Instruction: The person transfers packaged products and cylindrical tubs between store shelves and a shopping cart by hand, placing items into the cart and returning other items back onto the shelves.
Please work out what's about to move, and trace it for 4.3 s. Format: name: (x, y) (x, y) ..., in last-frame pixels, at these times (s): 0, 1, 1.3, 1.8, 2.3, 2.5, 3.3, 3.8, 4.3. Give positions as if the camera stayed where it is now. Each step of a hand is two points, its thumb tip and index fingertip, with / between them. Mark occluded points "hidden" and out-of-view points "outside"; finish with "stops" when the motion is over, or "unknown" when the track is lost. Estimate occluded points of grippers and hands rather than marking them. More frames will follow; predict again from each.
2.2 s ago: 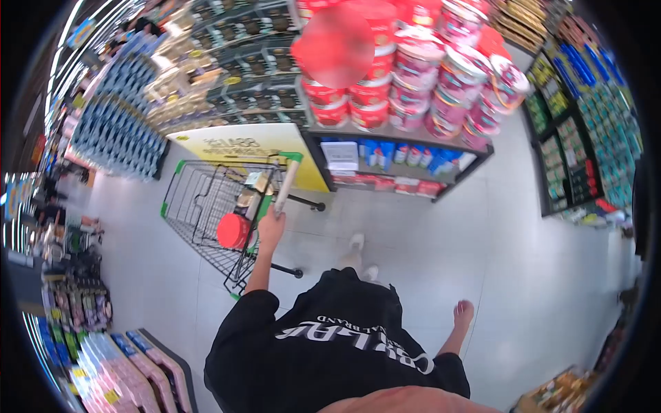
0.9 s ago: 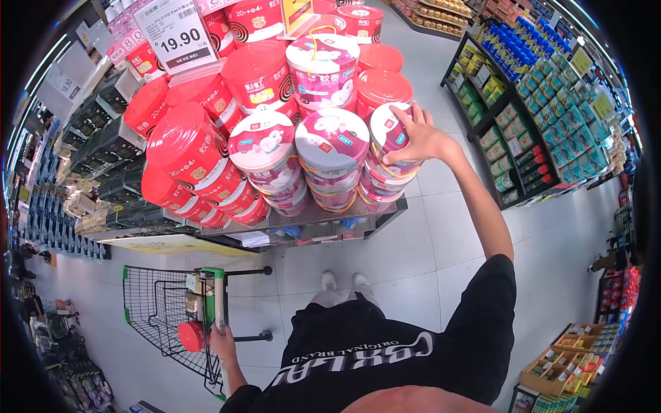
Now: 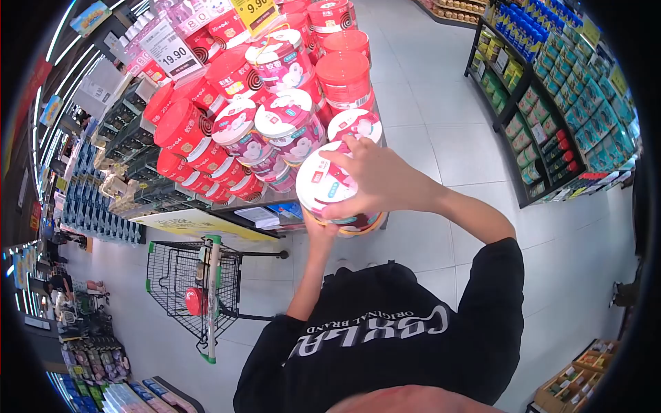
wire shopping cart with green trim: (191, 287) (191, 287) (191, 287) (191, 287) (191, 287) (191, 287) (175, 287) (146, 269) (137, 269)
pink tub with white lid: (339, 189) (380, 259) (364, 277) (277, 285) (210, 283) (125, 278) stops
left hand: (328, 220)/(315, 184) (340, 246)/(350, 242) (316, 265)/(336, 261) (217, 309)/(230, 293) (189, 316)/(188, 320) (196, 313)/(192, 318) (179, 307)/(174, 309) (156, 297)/(152, 296) (144, 281)/(142, 281)
right hand: (338, 206)/(335, 152) (402, 229)/(383, 232) (374, 243)/(358, 255) (251, 306)/(229, 274) (189, 313)/(175, 289) (201, 306)/(193, 295) (185, 276)/(189, 274) (153, 265)/(156, 266) (142, 268)/(146, 266)

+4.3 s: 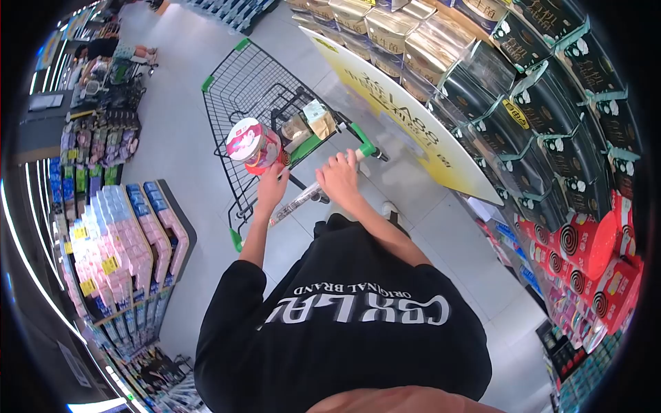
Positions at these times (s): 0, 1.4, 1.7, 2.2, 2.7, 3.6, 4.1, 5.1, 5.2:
wire shopping cart with green trim: (274, 129) (224, 149) (224, 149) (224, 149) (224, 149) (240, 130) (246, 112) (263, 108) (263, 108)
dark green sanitary pad pack: (319, 120) (345, 176) (347, 188) (324, 219) (339, 210) (496, 48) (491, 32) (518, 58) (518, 58)
gold and purple sanitary pad pack: (296, 129) (296, 129) (296, 129) (296, 129) (296, 129) (296, 129) (296, 129) (295, 120) (292, 114)
left hand: (289, 174)/(281, 166) (311, 189)/(324, 152) (313, 220)/(334, 174) (292, 203)/(327, 185) (331, 207)/(336, 178) (279, 171)/(282, 165) (287, 168)/(294, 169) (298, 130)/(286, 104) (298, 122)/(280, 97)
right hand: (318, 172)/(327, 171) (330, 197)/(346, 171) (327, 214)/(363, 182) (340, 227)/(331, 202) (362, 230)/(360, 206) (487, 52)/(488, 24) (483, 25)/(491, 4) (362, 163)/(371, 145) (332, 171)/(341, 153)

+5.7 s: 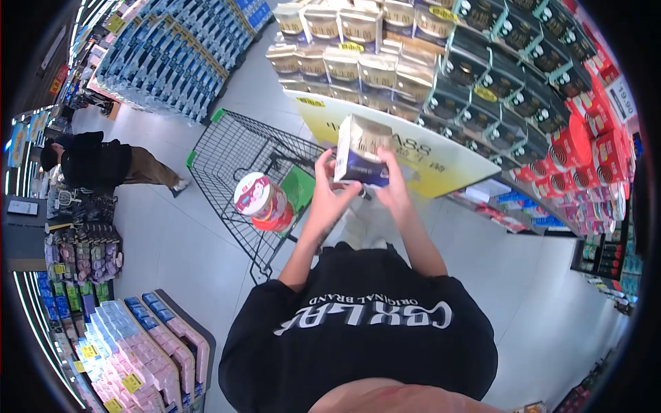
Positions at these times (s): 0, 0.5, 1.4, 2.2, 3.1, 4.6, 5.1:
pink tub with white lid: (259, 197) (259, 197) (258, 197) (259, 204) (326, 214) (351, 286) (355, 294)
gold and purple sanitary pad pack: (362, 152) (366, 179) (405, 44) (418, 39) (418, 39) hidden hidden
left hand: (358, 184)/(333, 153) (362, 195)/(353, 172) (245, 204)/(253, 203) (240, 216)/(254, 211) (282, 207)/(312, 196) (305, 268)/(323, 260) (333, 276)/(349, 274)
right hand: (377, 152)/(370, 140) (377, 187)/(390, 158) (386, 53)/(380, 31) (317, 220)/(320, 204) (336, 224)/(343, 183) (381, 277)/(364, 262) (387, 300)/(376, 283)

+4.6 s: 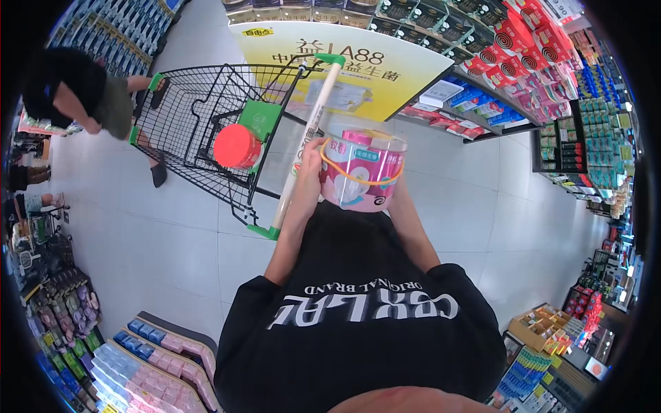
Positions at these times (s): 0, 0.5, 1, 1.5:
pink tub with white lid: (360, 169) (366, 186) (469, 211) (497, 215)
left hand: (311, 147)/(325, 141) (335, 170)/(350, 167) (466, 185)/(462, 190) (507, 193)/(497, 200)
right hand: (392, 144)/(367, 137) (406, 168)/(385, 161) (495, 211)/(477, 198) (508, 228)/(499, 212)

